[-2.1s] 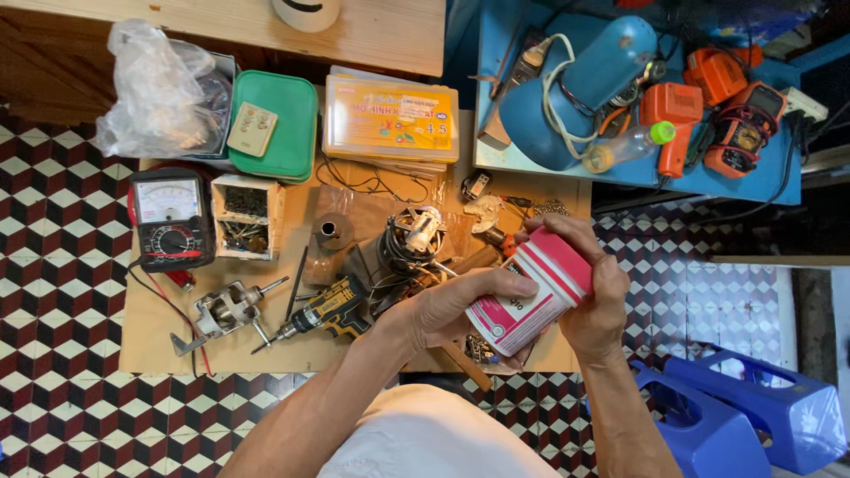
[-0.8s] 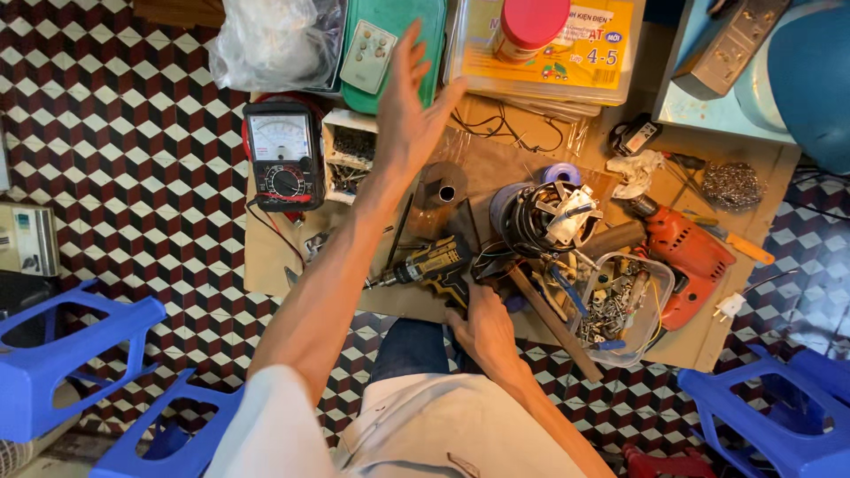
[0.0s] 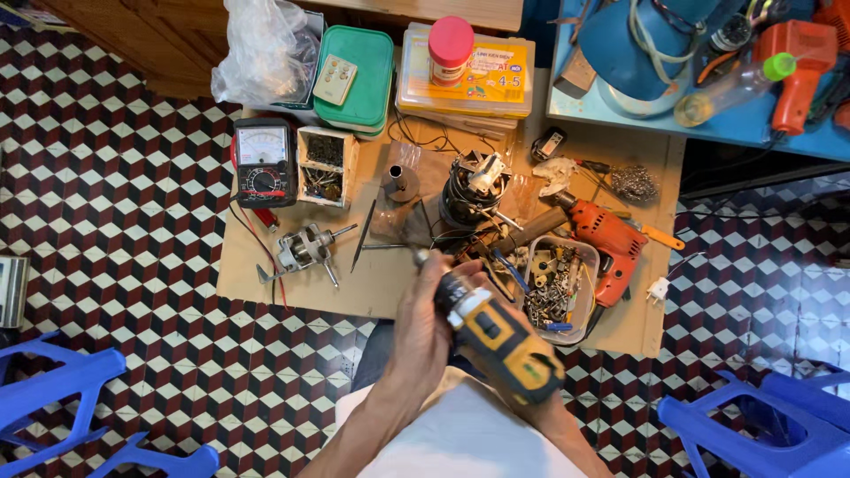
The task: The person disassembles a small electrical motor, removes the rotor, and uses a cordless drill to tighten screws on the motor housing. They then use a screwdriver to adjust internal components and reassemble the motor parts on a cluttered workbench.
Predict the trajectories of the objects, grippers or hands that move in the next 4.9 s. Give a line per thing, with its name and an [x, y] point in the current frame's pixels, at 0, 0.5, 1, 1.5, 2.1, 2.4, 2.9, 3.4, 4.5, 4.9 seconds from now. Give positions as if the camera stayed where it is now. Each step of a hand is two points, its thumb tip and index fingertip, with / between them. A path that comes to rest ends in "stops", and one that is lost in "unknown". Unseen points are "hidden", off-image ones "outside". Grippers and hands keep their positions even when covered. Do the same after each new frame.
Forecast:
yellow and black cordless drill: [499, 343] [666, 260] [589, 104] [581, 101] [574, 101] [550, 82] [570, 77] [550, 69] [544, 50] [545, 57]
black electric motor with metal gearbox: [477, 187] [479, 190] [484, 189] [484, 189] [485, 191] [484, 190] [494, 184] stops
left hand: [428, 264]/[449, 264] [485, 217]/[439, 172] [496, 214]/[455, 159] [493, 204]/[465, 160] [494, 207]/[466, 164] [498, 223]/[456, 156] [490, 226]/[456, 162] [491, 222]/[451, 165] [501, 215]/[452, 159] [500, 212]/[460, 160]
right hand: [462, 351]/[487, 304] [625, 287]/[630, 265] [568, 164]/[581, 155] [571, 164]/[578, 154] [558, 165]/[570, 153] [545, 148]/[547, 131] [557, 128]/[565, 113] [536, 128]/[543, 111] [532, 103]/[541, 95] [533, 105]/[538, 96]

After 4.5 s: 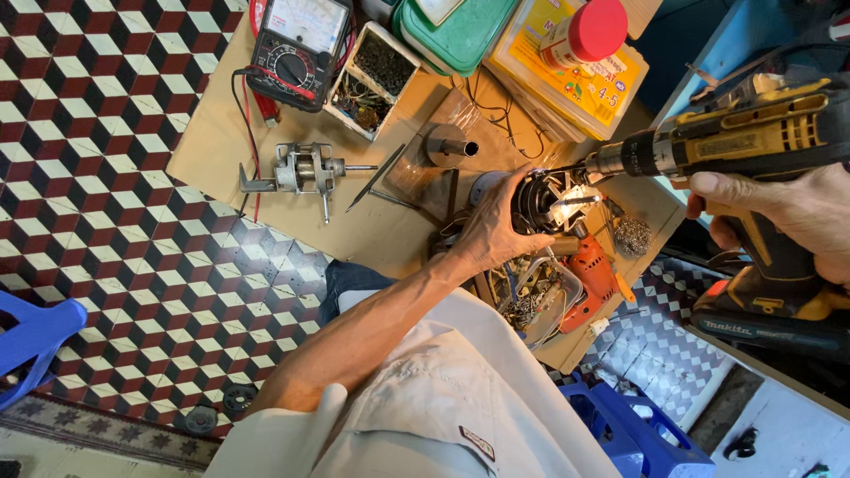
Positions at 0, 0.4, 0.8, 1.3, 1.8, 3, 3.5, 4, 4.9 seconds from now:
yellow and black cordless drill: [750, 146] [743, 150] [736, 153] [789, 192] [749, 357] [688, 336] [693, 326] [762, 311] [748, 183]
black electric motor with metal gearbox: [549, 202] [551, 202] [547, 204] [540, 206] [544, 198] [538, 205] [524, 206] [535, 200] [559, 207]
left hand: [550, 243]/[533, 163] [553, 240]/[539, 167] [547, 243]/[534, 170] [512, 244]/[515, 180] [512, 237]/[500, 227] [551, 233]/[550, 173] [536, 235]/[531, 170] [558, 223]/[541, 170] [581, 231]/[548, 177]
right hand: [686, 179]/[681, 167] [684, 182]/[675, 163] [678, 190]/[671, 175] [721, 210]/[715, 183] [708, 354]/[711, 338] [666, 343]/[653, 329] [670, 335]/[652, 325] [719, 319]/[705, 306] [692, 217]/[691, 196]

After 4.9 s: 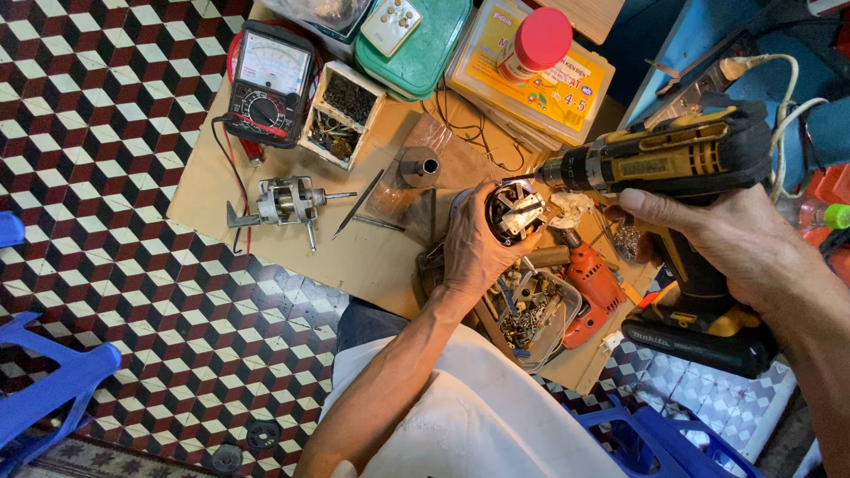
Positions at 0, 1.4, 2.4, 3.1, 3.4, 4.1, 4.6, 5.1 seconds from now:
yellow and black cordless drill: [677, 162] [687, 165] [674, 101] [645, 86] [642, 88] [639, 83] [634, 82] [627, 85]
right hand: [622, 205]/[627, 184] [627, 208]/[632, 189] [637, 155]/[636, 154] [616, 153]/[616, 139] [613, 156]/[616, 142] [611, 149]/[624, 144] [602, 152]/[602, 139] [597, 156]/[606, 143]

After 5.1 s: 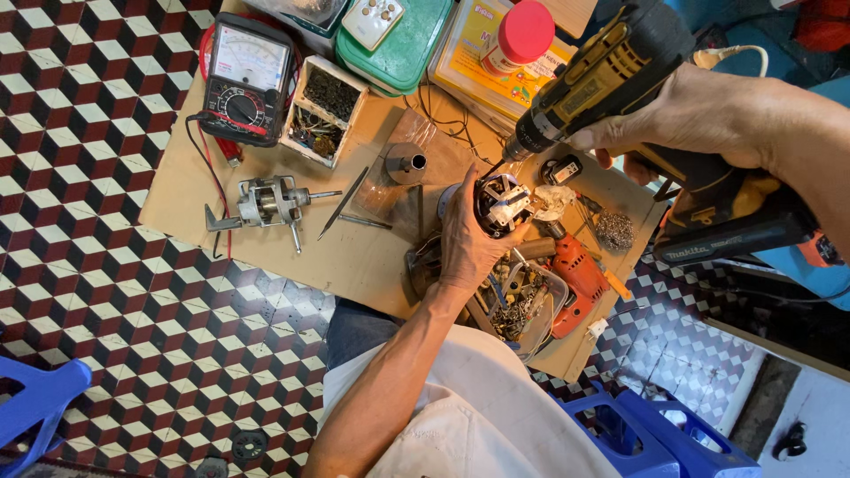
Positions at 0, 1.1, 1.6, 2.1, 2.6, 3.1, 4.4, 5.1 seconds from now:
yellow and black cordless drill: [611, 80] [605, 83] [607, 86] [603, 89] [680, 159] [698, 255] [657, 228] [627, 229]
left hand: [527, 227]/[472, 165] [528, 226]/[476, 163] [528, 226]/[475, 163] [527, 226]/[474, 164] [521, 237]/[478, 167] [513, 244]/[480, 170] [507, 250]/[481, 171] [505, 251]/[486, 174]
right hand: [582, 151]/[590, 137] [579, 157]/[587, 145] [580, 158]/[582, 140] [577, 167]/[576, 141] [620, 225]/[613, 193] [641, 294]/[650, 280] [622, 277]/[627, 263] [589, 284]/[576, 250]

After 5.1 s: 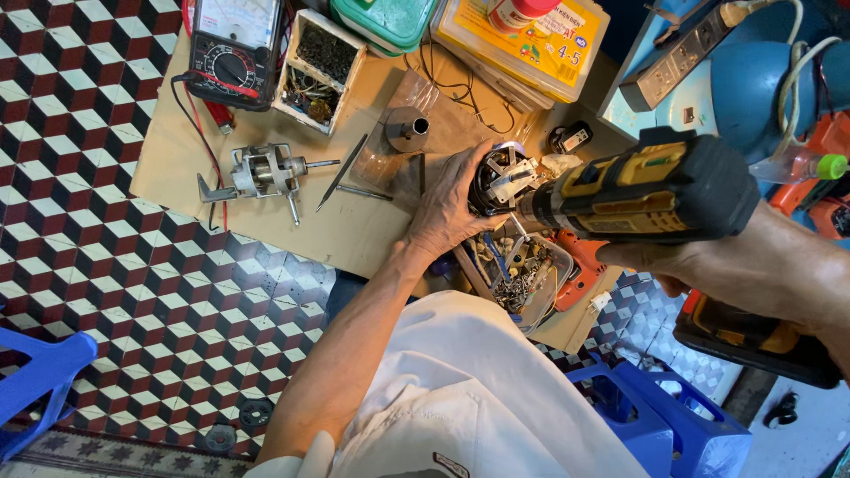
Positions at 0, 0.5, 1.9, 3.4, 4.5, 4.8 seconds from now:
yellow and black cordless drill: [644, 197] [641, 205] [615, 217] [593, 234] [714, 239] [705, 230]
left hand: [510, 222]/[491, 139] [512, 222]/[494, 137] [512, 218]/[500, 140] [503, 217]/[498, 139] [534, 207]/[535, 149] [525, 193]/[529, 160]
right hand: [601, 256]/[587, 219] [592, 265]/[578, 222] [560, 266]/[562, 235] [555, 279]/[563, 258] [650, 265]/[659, 220] [642, 256]/[648, 222]

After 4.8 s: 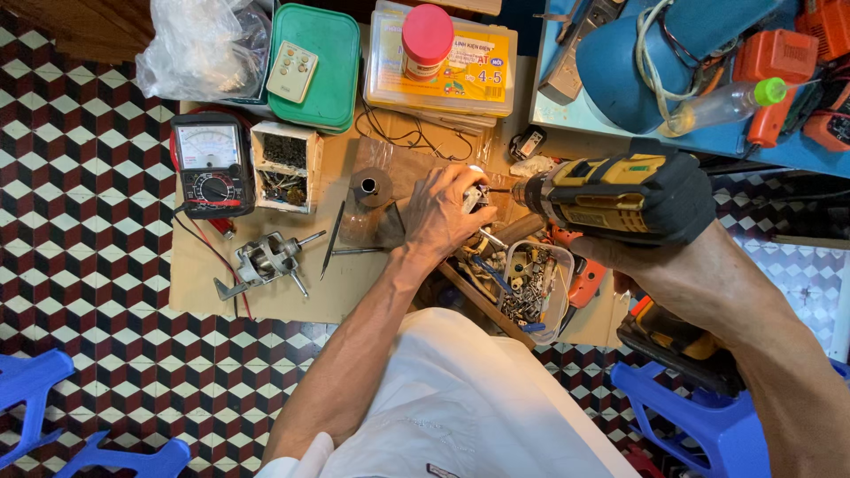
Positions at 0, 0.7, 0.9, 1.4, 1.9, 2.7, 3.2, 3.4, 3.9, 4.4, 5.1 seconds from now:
yellow and black cordless drill: [619, 197] [609, 186] [614, 182] [592, 136] [583, 133] [557, 121] [557, 123] [557, 124] [555, 132] [545, 138] [538, 133]
right hand: [571, 238]/[572, 206] [564, 227]/[565, 191] [563, 225]/[568, 196] [562, 197]/[570, 174] [560, 197]/[560, 167] [534, 191]/[513, 149] [539, 189]/[538, 162] [544, 188]/[540, 159] [548, 192]/[547, 166] stops

